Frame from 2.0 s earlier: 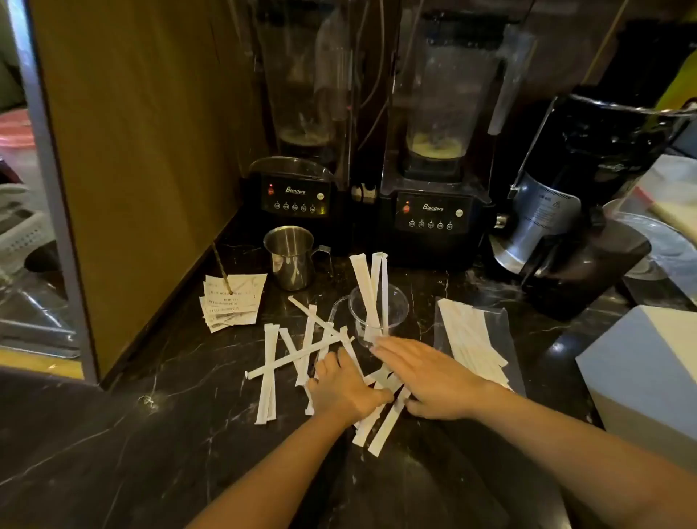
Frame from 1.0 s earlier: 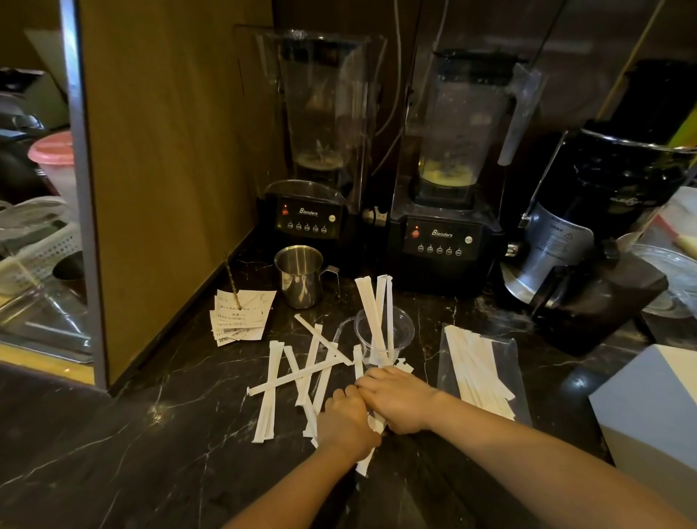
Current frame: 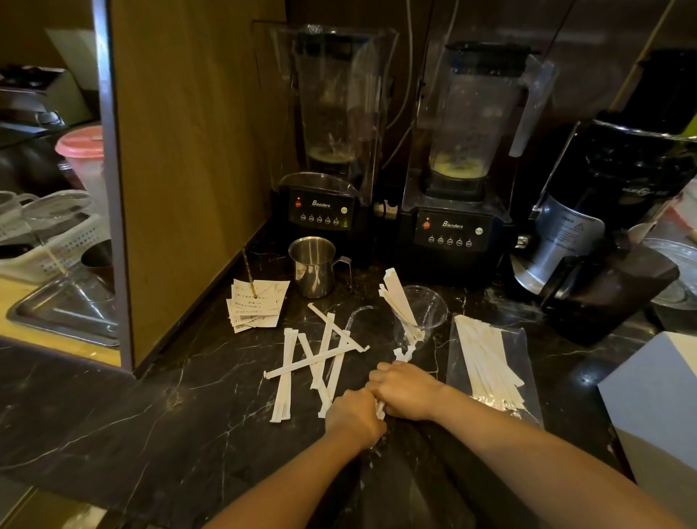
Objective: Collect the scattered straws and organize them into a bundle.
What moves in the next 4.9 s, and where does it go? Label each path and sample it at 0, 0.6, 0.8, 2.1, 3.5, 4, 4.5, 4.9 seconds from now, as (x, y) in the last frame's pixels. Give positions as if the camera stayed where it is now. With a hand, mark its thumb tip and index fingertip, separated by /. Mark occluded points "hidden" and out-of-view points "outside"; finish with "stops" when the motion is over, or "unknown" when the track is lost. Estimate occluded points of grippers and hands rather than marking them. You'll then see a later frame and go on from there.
bundle of paper-wrapped straws: (381, 405) (387, 410) (394, 415) (364, 325) (262, 298) (242, 306) (249, 307) (248, 311)
left hand: (379, 417)/(367, 405) (385, 413)/(370, 415) (397, 433)/(375, 420) (363, 315)/(362, 273) (285, 265)/(275, 285) (265, 280)/(253, 297) (274, 284)/(261, 299) (272, 287)/(259, 302)
right hand: (382, 395)/(371, 385) (399, 411)/(383, 390) (403, 401)/(389, 390) (369, 338)/(377, 323) (309, 324)/(359, 301) (338, 329)/(348, 321) (341, 340)/(341, 328) (328, 357)/(318, 347)

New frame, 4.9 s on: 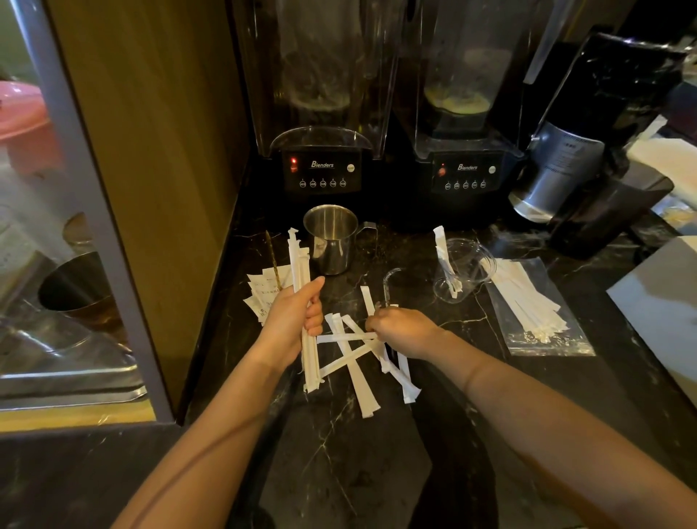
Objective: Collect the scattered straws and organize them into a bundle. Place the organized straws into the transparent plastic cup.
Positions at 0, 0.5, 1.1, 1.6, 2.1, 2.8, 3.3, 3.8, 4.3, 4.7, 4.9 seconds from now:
bundle of paper-wrapped straws: (304, 311) (305, 316) (309, 316) (301, 317) (309, 324) (311, 326) (352, 309) (409, 288) (435, 291) (477, 286) (492, 278)
small bunch of paper-wrapped straws: (368, 351) (371, 357) (376, 354) (376, 353) (370, 354) (379, 350) (396, 296) hidden hidden hidden hidden
left hand: (322, 277)/(317, 298) (324, 281)/(319, 302) (328, 283)/(322, 303) (320, 284)/(314, 303) (328, 293)/(319, 314) (329, 297)/(321, 314) (374, 278)/(369, 292) (434, 270)/(414, 249) (458, 313)/(449, 253) (489, 288)/(506, 274) (492, 287)/(491, 271)
right hand: (385, 333)/(367, 326) (381, 362)/(372, 348) (382, 330)/(374, 334) (362, 333)/(377, 286) (336, 353)/(384, 317) (369, 330)/(369, 324) (384, 281)/(386, 290) (405, 276)/(391, 263) (422, 287)/(422, 253) (454, 281)/(471, 254) (473, 272)/(472, 259)

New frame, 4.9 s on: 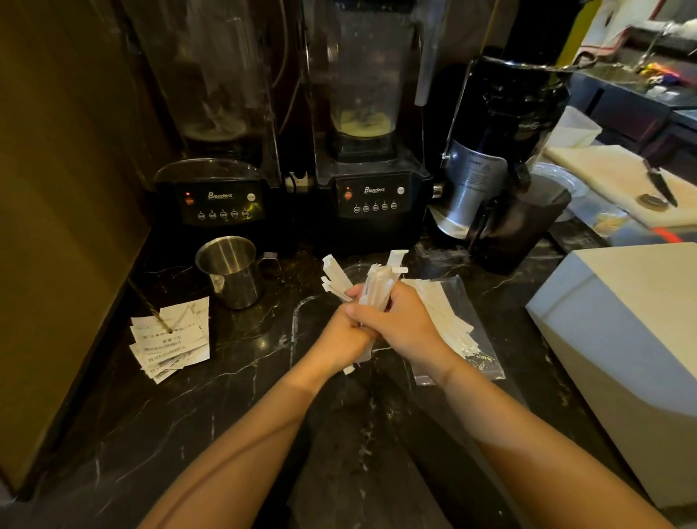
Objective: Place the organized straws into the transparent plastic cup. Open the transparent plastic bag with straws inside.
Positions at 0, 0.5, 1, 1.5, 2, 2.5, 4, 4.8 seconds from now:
bundle of paper-wrapped straws: (372, 309) (384, 341) (385, 340) (403, 228) (380, 254) (373, 273) (383, 272) (383, 272)
left hand: (378, 317)/(381, 299) (389, 362)/(391, 330) (388, 357)/(397, 336) (409, 246)/(421, 205) (381, 257)/(387, 242) (359, 243)/(362, 249) (471, 282)/(459, 238) (434, 361)/(417, 331)
right hand: (343, 306)/(344, 291) (352, 341)/(360, 309) (355, 336)/(357, 316) (366, 215)/(360, 207) (353, 232)/(355, 211) (361, 241)/(357, 222) (458, 272)/(480, 235) (471, 361)/(479, 338)

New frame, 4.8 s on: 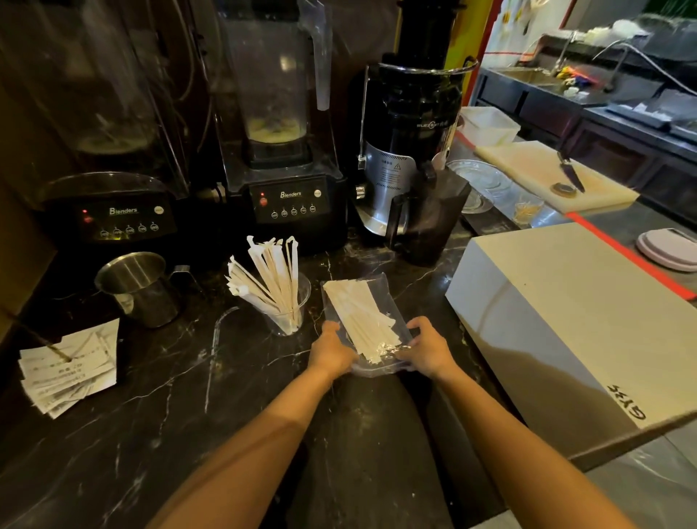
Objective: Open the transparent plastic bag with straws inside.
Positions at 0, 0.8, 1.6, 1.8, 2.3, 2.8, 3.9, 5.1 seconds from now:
transparent zip bag: (366, 324) (367, 311) (339, 350) (335, 352) (338, 356) (355, 340) (362, 317) (380, 339)
pack of paper-wrapped straws: (362, 320) (366, 319) (343, 366) (340, 367) (342, 370) (361, 354) (358, 322) (369, 331)
left hand: (356, 357)/(341, 329) (358, 260)/(350, 266) (367, 282)/(368, 316) (366, 282)/(367, 314) (362, 294)/(364, 322) (366, 285)/(366, 310) (326, 268)/(328, 289) (396, 327)/(391, 325)
right hand: (393, 353)/(401, 329) (391, 302)/(398, 316) (339, 307)/(339, 320) (337, 303)/(335, 319) (349, 308)/(348, 322) (362, 296)/(351, 319) (419, 285)/(423, 312) (391, 282)/(359, 281)

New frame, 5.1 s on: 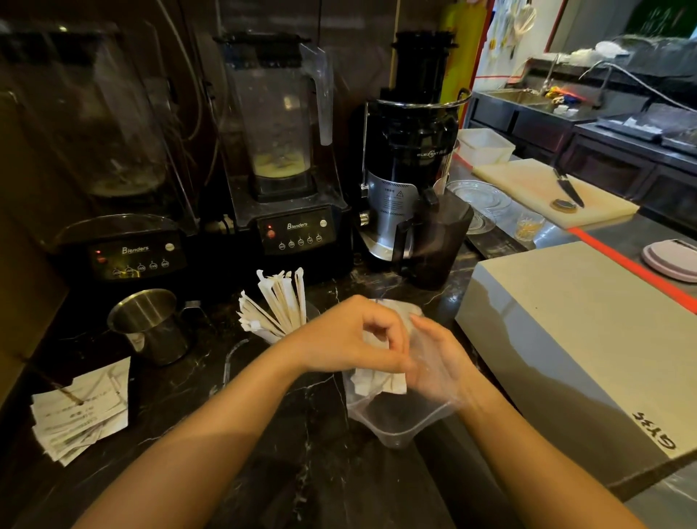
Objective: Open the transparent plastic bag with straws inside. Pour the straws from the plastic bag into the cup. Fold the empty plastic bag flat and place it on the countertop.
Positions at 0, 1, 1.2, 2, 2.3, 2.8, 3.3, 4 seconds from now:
transparent zip bag: (397, 376) (288, 246) (277, 248) (273, 233) (274, 210) (265, 140) (304, 167) (389, 304)
pack of paper-wrapped straws: (382, 362) (293, 239) (286, 242) (289, 303) (294, 308) stops
left hand: (412, 363)/(408, 362) (285, 237)/(285, 209) (273, 239)/(273, 213) (261, 202)/(272, 187) (259, 177)/(271, 162) (227, 78)/(245, 72) (246, 101)/(260, 103) (365, 317)/(358, 281)
right hand: (402, 313)/(370, 311) (285, 233)/(284, 190) (272, 238)/(270, 191) (276, 206)/(279, 161) (278, 180)/(276, 134) (291, 125)/(281, 99) (360, 168)/(348, 183) (426, 298)/(428, 286)

